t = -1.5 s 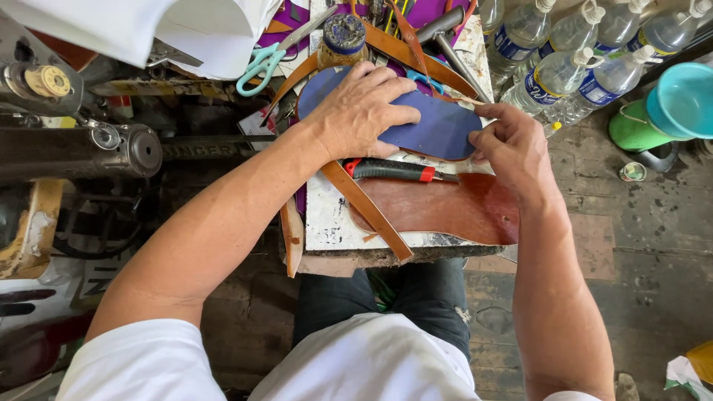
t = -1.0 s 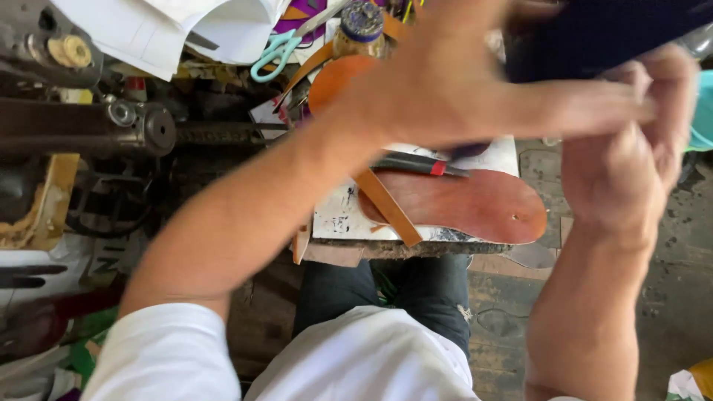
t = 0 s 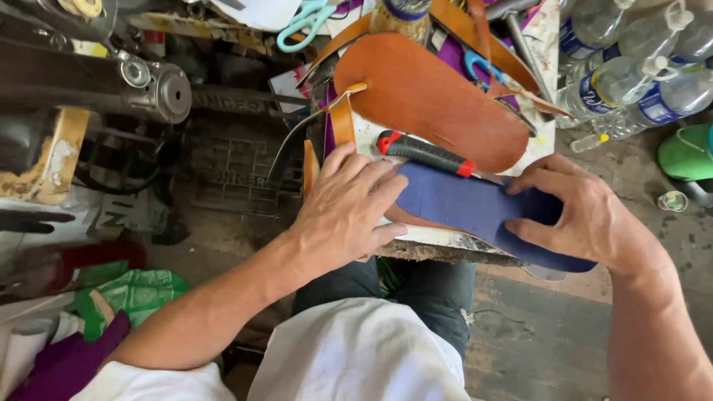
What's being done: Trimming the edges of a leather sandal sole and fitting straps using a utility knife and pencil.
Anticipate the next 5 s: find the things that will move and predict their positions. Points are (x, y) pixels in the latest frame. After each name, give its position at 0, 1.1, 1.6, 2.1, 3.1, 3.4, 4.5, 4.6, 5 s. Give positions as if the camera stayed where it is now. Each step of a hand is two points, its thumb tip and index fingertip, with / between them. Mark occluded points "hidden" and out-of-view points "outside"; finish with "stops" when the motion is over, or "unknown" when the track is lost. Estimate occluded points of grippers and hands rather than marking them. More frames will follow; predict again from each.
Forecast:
blue sole template: (474, 208) (452, 209) (448, 207) (464, 200) (457, 205) (450, 212) (434, 205) (435, 205) (442, 203)
leather sole with attached straps: (429, 100) (429, 100) (429, 100) (432, 94) (418, 122) (402, 91) stops
short orange pencil: hidden hidden hidden hidden (430, 102) (566, 68) (508, 174) (505, 177) (495, 177)
left hand: (403, 232)/(398, 184) (399, 225)/(394, 208) (406, 235)/(390, 212) (414, 220)/(398, 202) (412, 220)/(393, 206) (405, 230)/(389, 209) (393, 216)/(396, 209) (400, 226)/(394, 209) (405, 232)/(386, 211)
right hand: (513, 229)/(510, 197) (498, 222)/(497, 194) (486, 256)/(503, 201) (486, 142)/(506, 99) (441, 107)/(461, 113) (538, 109)/(540, 100) (505, 175)/(501, 175) (502, 170)/(500, 181) (493, 173)/(486, 182)

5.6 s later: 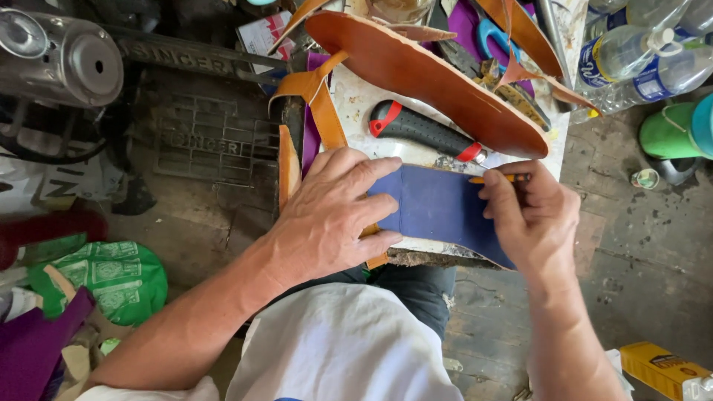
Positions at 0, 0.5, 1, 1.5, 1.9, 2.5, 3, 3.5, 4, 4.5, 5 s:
blue sole template: (443, 206) (444, 209) (442, 205) (451, 210) (451, 207) (448, 207) (450, 209) (457, 211) (461, 207) (462, 209) (476, 201)
short orange pencil: (497, 179) (477, 181) (472, 178) (502, 251) (490, 246) (466, 246) (472, 263) (520, 279) (562, 294) (600, 308) (622, 310)
left hand: (399, 240)/(377, 215) (400, 239)/(377, 216) (401, 238)/(375, 215) (399, 240)/(376, 219) (398, 238)/(375, 217) (397, 238)/(375, 218) (403, 245)/(389, 211) (401, 239)/(413, 203) (396, 237)/(416, 202) stops
right hand: (491, 175)/(492, 183) (473, 176)/(469, 176) (457, 179)/(458, 181) (490, 244)/(484, 246) (476, 243)/(476, 244) (454, 243)/(451, 236) (458, 244)/(458, 255) (567, 267)/(570, 258) (536, 263)/(559, 248) (546, 260)/(569, 259) (566, 259)/(603, 239)

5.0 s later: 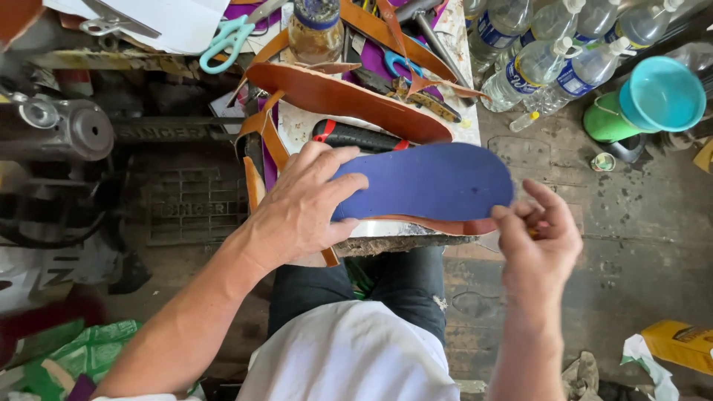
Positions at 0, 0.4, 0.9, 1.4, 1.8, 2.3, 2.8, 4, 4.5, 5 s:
blue sole template: (412, 183) (478, 143) outside (240, 40) stops
brown leather sole: (412, 221) (412, 221) (412, 221) (412, 221) (400, 200) (398, 236) (358, 284) (474, 238) (547, 256) (379, 277)
short orange pencil: (534, 233) hidden hidden hidden hidden hidden (408, 80) stops
tapered tan leather strip: (254, 187) (254, 187) (254, 187) (254, 187) (254, 187) (254, 187) (254, 187) (314, 181) (264, 181) (264, 181)
left hand: (355, 224)/(361, 190) (346, 162)/(368, 142) (232, 8)/outside (272, 93)/(282, 102) (354, 242)/(356, 188) (355, 237)/(362, 235) (277, 283)/(265, 247) (338, 218)/(338, 214) (416, 260)/(419, 261) (284, 252)/(280, 261)
right hand: (498, 214)/(519, 190) (609, 191)/(610, 202) (518, 134)/(513, 136) (382, 52)/(372, 53) (424, 39)/(405, 29) (404, 60)/(402, 37) (384, 270)/(372, 256) (508, 246)/(505, 230) (588, 261)/(590, 225) (390, 236)/(385, 209)

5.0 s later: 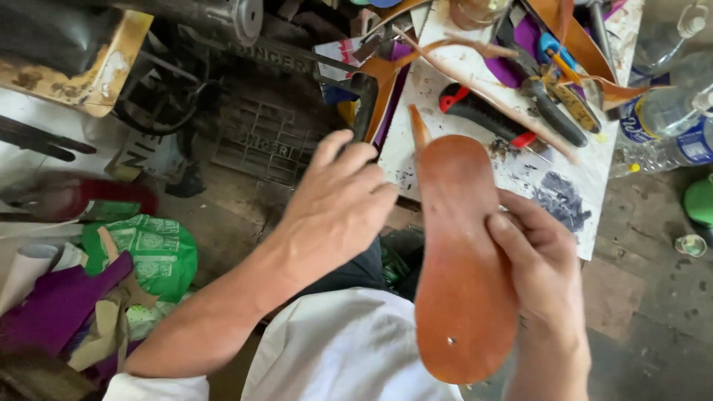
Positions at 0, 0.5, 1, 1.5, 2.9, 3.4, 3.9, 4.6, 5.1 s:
brown leather sole: (465, 256) (415, 239) (412, 231) (405, 213) (408, 204) (401, 201) stops
red and black utility knife: (490, 117) (490, 117) (490, 117) (496, 141) (579, 200) (539, 210) (521, 204) (519, 201) (498, 212)
left hand: (386, 195)/(378, 203) (393, 193)/(418, 187) (383, 194)/(404, 178) (389, 181)/(412, 179) (387, 173)/(411, 166) (372, 186)/(415, 173) (374, 183)/(412, 174) (376, 182)/(412, 173) (389, 179)/(416, 172)
right hand: (495, 219)/(493, 192) (473, 178)/(466, 163) (508, 143)/(512, 133) (503, 166)/(493, 143) (531, 186)/(561, 173) (507, 184)/(523, 172) (483, 173)/(500, 167) (481, 169)/(497, 165) (457, 173)/(472, 169)

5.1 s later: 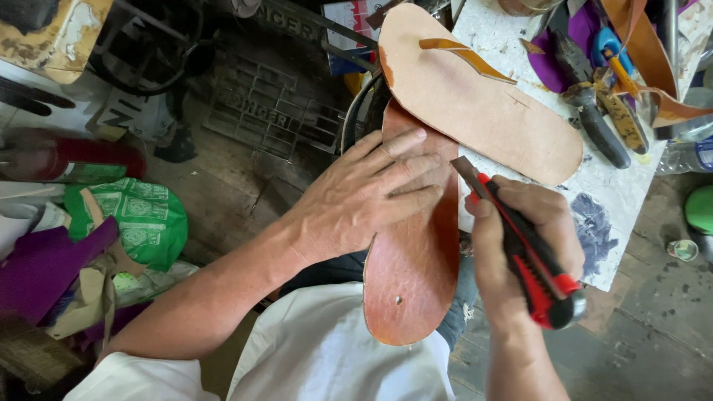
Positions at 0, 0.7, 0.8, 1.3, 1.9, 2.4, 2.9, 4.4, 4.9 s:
red and black utility knife: (526, 247) (503, 257) (504, 258) (508, 258) (510, 271) (513, 281) (513, 291) (540, 241) (524, 246)
right hand: (487, 201)/(505, 200) (475, 217)/(495, 219) (475, 219)/(495, 220) (480, 221)/(499, 220) (479, 235)/(498, 233) (481, 244)/(500, 244) (479, 253)/(499, 253) (505, 205)/(524, 203) (487, 203)/(505, 202)

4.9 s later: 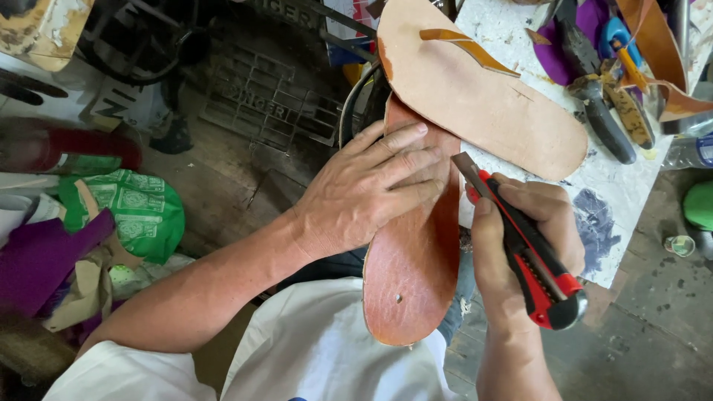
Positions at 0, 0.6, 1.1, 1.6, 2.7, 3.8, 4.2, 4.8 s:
brown leather sole: (414, 221) (415, 222) (416, 224) (416, 226) (412, 233) (497, 233) (494, 219) (561, 317)
leather sole with attached straps: (479, 90) (479, 90) (479, 90) (479, 90) (479, 90) (479, 90) (479, 90) (492, 114)
red and black utility knife: (527, 245) (521, 256) (524, 276) (589, 207) (643, 270) (621, 237) (652, 256) outside
left hand: (419, 191)/(437, 189) (410, 190)/(431, 187) (410, 187)/(437, 184) (407, 188)/(436, 189) (411, 200)/(439, 198) (504, 211)/(535, 164) (504, 208)/(524, 158) (431, 56)/(444, 7)
right hand: (490, 201)/(508, 200) (484, 216)/(501, 214) (486, 237)/(504, 232) (516, 191)/(514, 193) (598, 238)/(627, 231) (539, 233)/(559, 229) (605, 252)/(604, 228) (643, 338)/(682, 341)

